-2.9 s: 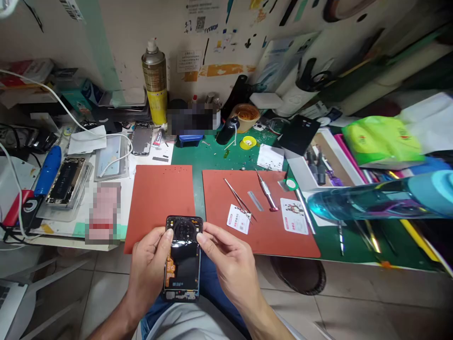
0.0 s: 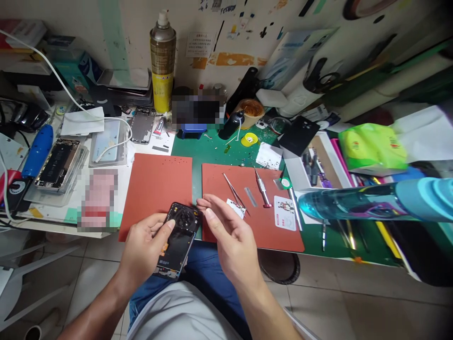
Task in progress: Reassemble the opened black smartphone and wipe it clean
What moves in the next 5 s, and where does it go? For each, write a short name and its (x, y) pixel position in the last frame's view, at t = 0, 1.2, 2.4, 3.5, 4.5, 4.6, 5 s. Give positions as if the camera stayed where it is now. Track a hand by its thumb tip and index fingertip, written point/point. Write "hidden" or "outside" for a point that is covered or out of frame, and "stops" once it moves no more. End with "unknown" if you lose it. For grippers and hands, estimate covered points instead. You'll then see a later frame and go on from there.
opened black smartphone: (177, 240) (180, 240) (181, 243) (178, 242) (174, 218) (171, 213) (171, 210)
left hand: (176, 220)/(180, 219) (172, 219)/(174, 214) (175, 220)/(177, 217) (169, 208)/(173, 205) (157, 213)/(156, 196) (166, 224)/(168, 202) (185, 243)/(172, 202)
right hand: (202, 212)/(201, 198) (197, 221)/(186, 216) (195, 219)/(185, 215) (191, 223)/(181, 218) (178, 194)/(174, 200) (176, 190)/(172, 196) (176, 189)/(174, 195)

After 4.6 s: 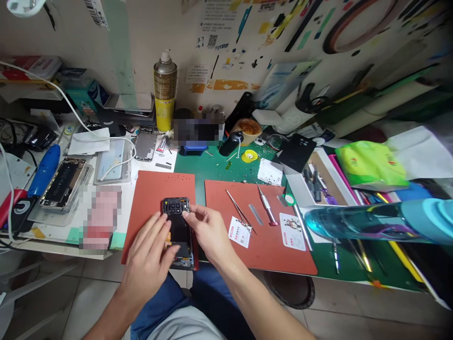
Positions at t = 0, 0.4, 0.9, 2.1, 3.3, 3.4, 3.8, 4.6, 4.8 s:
silver screwdriver with red cap: (267, 206) (267, 206) (267, 206) (279, 194) (215, 178) (214, 178) (215, 177) (213, 204) (212, 204)
left hand: (172, 246)/(175, 222) (193, 266)/(177, 221) (191, 257)/(178, 219) (186, 252)/(183, 219) (181, 240)/(179, 217) (180, 239)/(178, 216) stops
right hand: (182, 209)/(178, 215) (181, 208)/(180, 213) (183, 207)/(188, 217) (282, 200)/(272, 204) (207, 175)/(221, 172) (207, 175)/(220, 172) (208, 174)/(221, 171) (206, 201)/(219, 197) (206, 203)/(218, 198)

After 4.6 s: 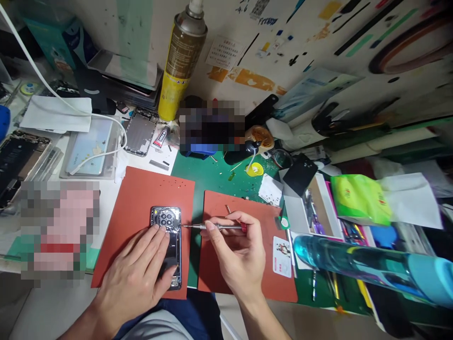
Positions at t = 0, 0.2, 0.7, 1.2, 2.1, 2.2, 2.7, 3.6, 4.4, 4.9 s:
silver screwdriver with red cap: (216, 227) (215, 226) (215, 228) (188, 229) (187, 231) (187, 231) (188, 229) (212, 216) (206, 196) (204, 232)
right hand: (209, 224)/(226, 220) (209, 225)/(226, 222) (208, 229)/(222, 223) (191, 225)/(187, 230) (189, 227)/(184, 229) (192, 227)/(185, 232) (191, 222)/(190, 235) (207, 210)/(214, 215) (207, 197)/(211, 199) (204, 228)/(214, 232)

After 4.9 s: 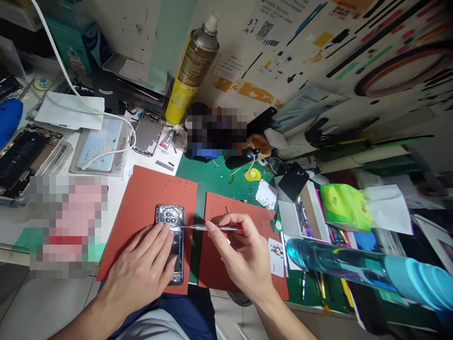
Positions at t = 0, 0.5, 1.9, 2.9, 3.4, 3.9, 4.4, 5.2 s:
silver screwdriver with red cap: (211, 228) (213, 246) (211, 229) stops
right hand: (210, 224)/(219, 229) (212, 246)/(220, 250) (209, 227)/(218, 231) stops

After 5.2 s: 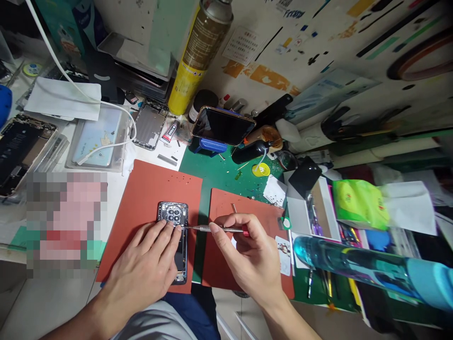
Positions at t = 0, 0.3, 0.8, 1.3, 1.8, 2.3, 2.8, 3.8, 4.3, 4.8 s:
silver screwdriver with red cap: (217, 230) (237, 229) (271, 229) (271, 234) (270, 239) stops
metal tweezers: (235, 210) (235, 210) (235, 210) (257, 216) (223, 240) (222, 238) (218, 239) (225, 199) (215, 194) (222, 218)
left hand: (174, 254)/(180, 229) (173, 251)/(182, 228) (170, 241)/(190, 222) (168, 247)/(182, 226) (173, 250)/(183, 228) stops
right hand: (215, 226)/(223, 229) (234, 228)/(243, 229) (277, 241)/(269, 240) (257, 228)/(256, 227) (207, 235)/(210, 230) (205, 232)/(207, 227) (204, 233)/(207, 230) (214, 192)/(210, 188) (206, 187)/(199, 185) (208, 214)/(210, 211)

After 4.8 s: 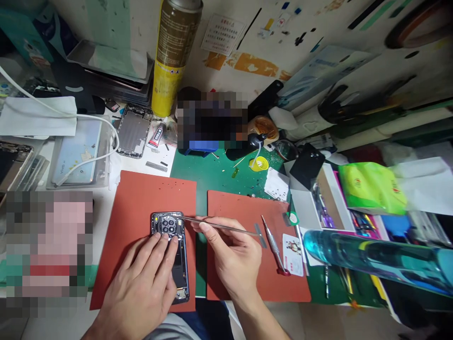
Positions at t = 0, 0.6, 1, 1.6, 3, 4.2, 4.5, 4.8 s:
metal tweezers: (220, 226) (220, 227) (224, 204) (212, 194) (222, 225) (223, 226) (224, 229) (225, 232)
right hand: (203, 225)/(204, 222) (201, 225)/(204, 222) (208, 202)/(205, 200) (201, 191)/(191, 192) (207, 224)/(210, 221) (209, 224)/(211, 221) (210, 225)/(212, 223) (206, 227)/(208, 226)

